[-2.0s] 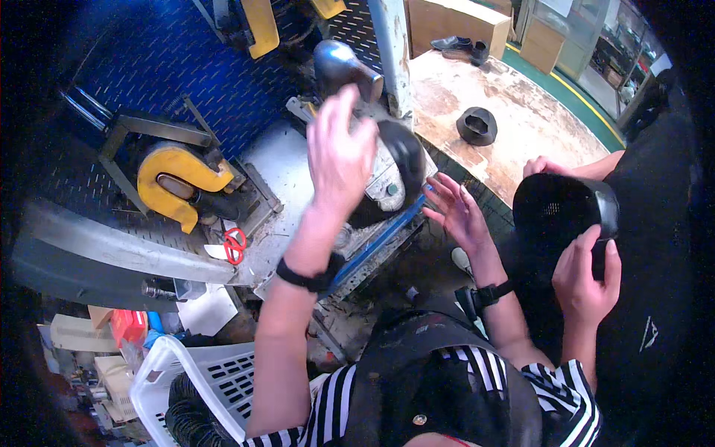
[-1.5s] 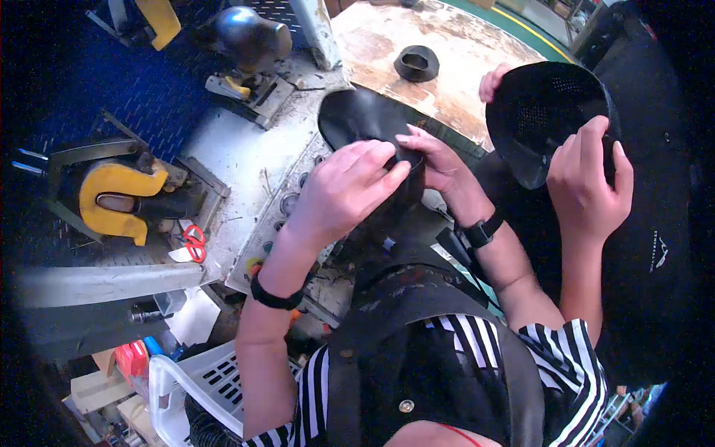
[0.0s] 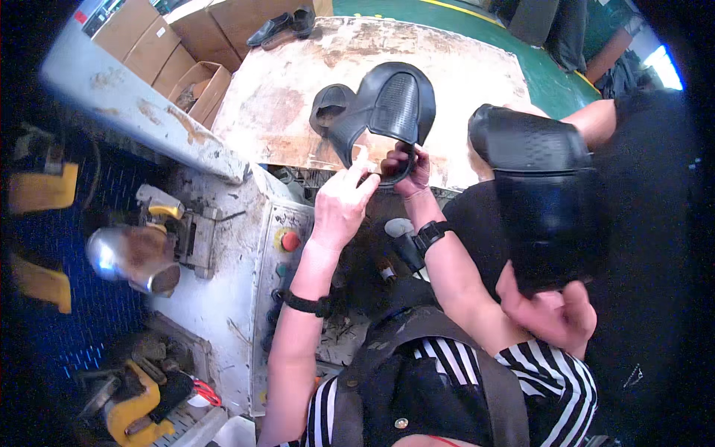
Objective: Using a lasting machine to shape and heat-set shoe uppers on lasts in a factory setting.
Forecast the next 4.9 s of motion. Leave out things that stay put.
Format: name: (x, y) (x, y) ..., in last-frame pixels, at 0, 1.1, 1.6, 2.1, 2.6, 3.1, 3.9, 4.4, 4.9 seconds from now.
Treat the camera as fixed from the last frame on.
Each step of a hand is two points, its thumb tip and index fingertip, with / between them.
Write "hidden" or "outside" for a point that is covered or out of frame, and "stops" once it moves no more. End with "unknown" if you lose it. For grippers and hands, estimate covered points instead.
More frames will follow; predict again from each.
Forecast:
black leather shoe upper: (385, 117) (494, 127) stops
left hand: (369, 190)/(376, 177) (334, 132)/(333, 112) (373, 212)/(374, 198) (395, 309)/(393, 300) (444, 314)/(439, 306) outside (145, 262)/(116, 245) (116, 263)/(96, 249) (144, 274)/(136, 257)
right hand: (419, 146)/(397, 137) (370, 207)/(367, 205) (415, 326)/(411, 316) (467, 312)/(463, 304) (459, 252)/(448, 247) (292, 258)/(276, 248) (196, 286)/(182, 284) (192, 285)/(185, 278) (313, 352)/(303, 344)

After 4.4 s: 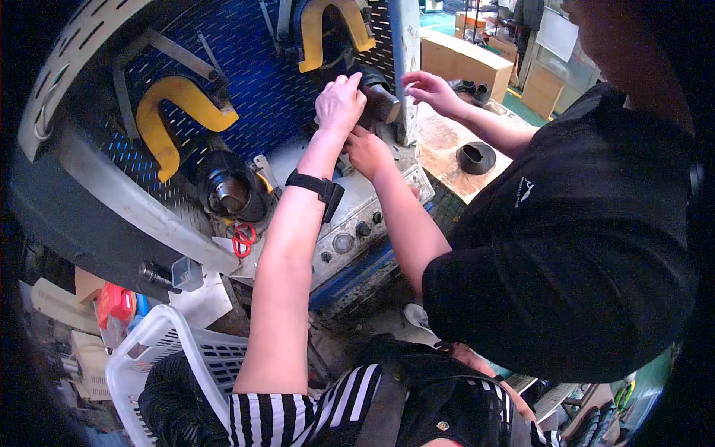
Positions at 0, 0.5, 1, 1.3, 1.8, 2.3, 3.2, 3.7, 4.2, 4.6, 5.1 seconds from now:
black leather shoe upper: (232, 188) (232, 188) (232, 188) (232, 188) (244, 197) (369, 282) (501, 392) (586, 236) (601, 310) (590, 431) hidden
left hand: (361, 91)/(359, 76) (378, 107)/(372, 101) (206, 324)/(199, 291) (206, 323)/(204, 319) (211, 222)/(206, 209) (371, 343)/(381, 332) (506, 385)/(506, 382) (566, 258)/(564, 257) (571, 287)/(572, 286) outside unknown
right hand: (354, 155)/(352, 150) (376, 264)/(372, 257) (359, 332)/(345, 326) (358, 366)/(350, 363) (391, 312)/(384, 311) (395, 300)/(382, 293) (506, 370)/(497, 384) (554, 375)/(546, 375) (528, 371)/(519, 371) (441, 396)/(433, 396) (342, 445)/outside

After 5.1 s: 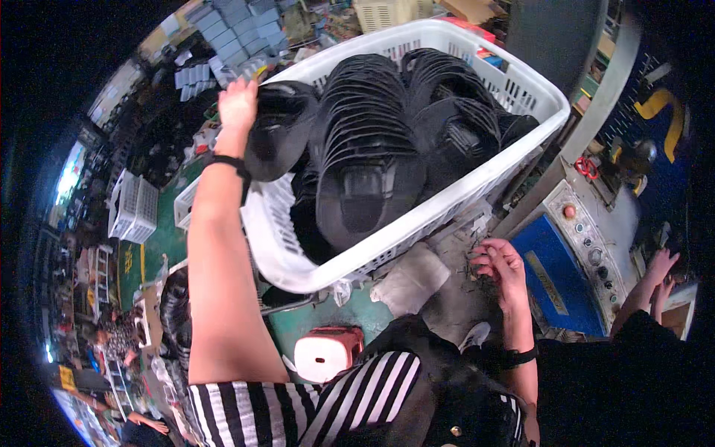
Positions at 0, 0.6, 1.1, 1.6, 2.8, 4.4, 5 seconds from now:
black leather shoe upper: (277, 125) hidden (658, 196) (660, 158) (652, 161) (652, 175) (650, 168)
left hand: (254, 97)/(253, 83) (599, 61)/(604, 47) (644, 183)/(637, 187) (654, 132)/(653, 136) (650, 130)/(651, 134) (642, 133)/(655, 146) (643, 138)/(656, 154)
right hand: (494, 251)/(487, 244) (634, 108)/(614, 80) (642, 193)/(637, 188) (672, 168)/(669, 164) (667, 173)/(664, 168) (641, 194)/(634, 194) (639, 190)/(630, 183)

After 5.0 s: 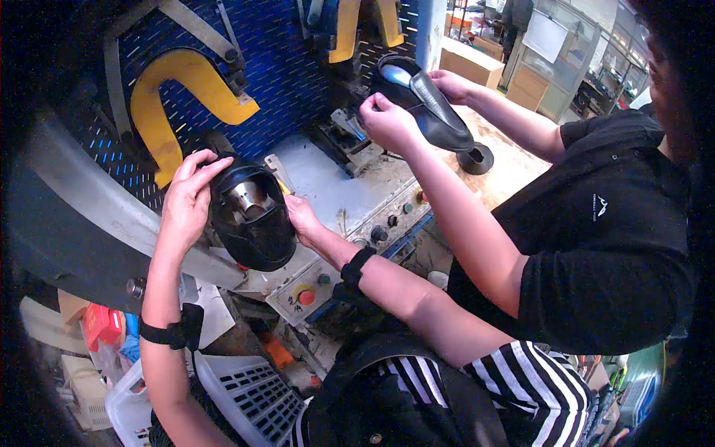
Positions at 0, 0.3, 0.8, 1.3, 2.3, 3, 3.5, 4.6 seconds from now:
black leather shoe upper: (251, 215) (250, 214) (247, 214) (261, 206) (231, 216) (232, 218) (231, 221) (237, 198)
left hand: (201, 190)/(227, 163) (200, 191)/(225, 162) (203, 193)/(229, 161) (212, 193)/(237, 157) (433, 110)/(414, 73) (433, 116)/(412, 74) (428, 115)/(409, 76) (404, 81)/(400, 74)
right hand: (275, 189)/(264, 199) (275, 192)/(264, 197) (280, 193)/(273, 209) (300, 209)/(281, 216) (389, 165)/(388, 157) (388, 163)/(392, 155) (385, 162)/(387, 162) (426, 109)/(412, 98)

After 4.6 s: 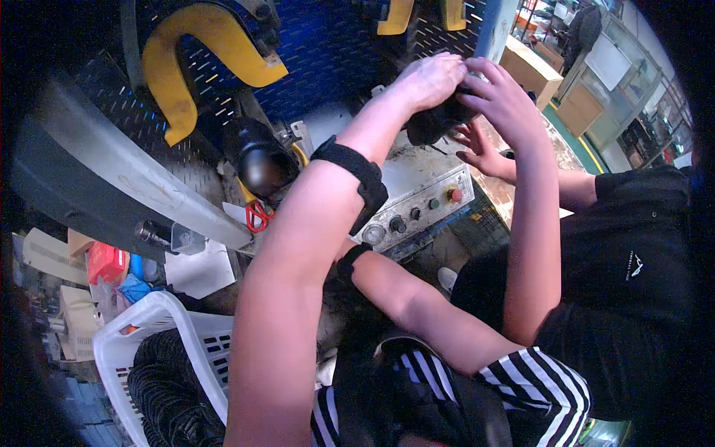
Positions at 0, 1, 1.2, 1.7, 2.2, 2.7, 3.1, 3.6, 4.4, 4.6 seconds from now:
black leather shoe upper: (261, 159) (397, 119) (397, 120) (313, 150) (314, 168) (314, 175) (283, 153) (268, 133) (267, 157) (267, 157)
left hand: (466, 73)/(462, 65) (428, 151)/(427, 144) (425, 150)/(423, 141) (416, 150)/(412, 146) (313, 227)/(334, 214) (182, 265)/(202, 236) (216, 277)/(235, 255) (283, 279)/(294, 260) (231, 236)/(258, 207) (267, 264)/(289, 233)
right hand: (483, 109)/(470, 94) (475, 107)/(475, 109) (469, 103)/(471, 106) (464, 136)/(462, 117) (316, 235)/(319, 225) (320, 184)/(328, 185) (307, 172)/(311, 180) (303, 147)/(297, 164) (322, 301)/(324, 306) (355, 314)/(356, 308)

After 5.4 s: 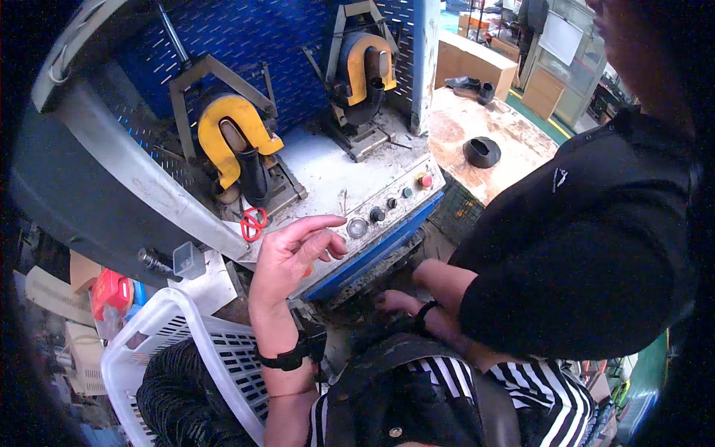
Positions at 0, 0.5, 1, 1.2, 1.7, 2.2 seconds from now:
left hand: (330, 236)/(339, 222) (358, 184)/(367, 178) (251, 199)/(254, 202) (252, 200)/(256, 203) (255, 200)/(261, 196) (261, 199)/(267, 193)
right hand: (421, 312)/(436, 288) (390, 244)/(386, 246) (396, 216)/(388, 215) (342, 191)/(333, 192) (277, 176)/(270, 183) (278, 177)/(277, 180)

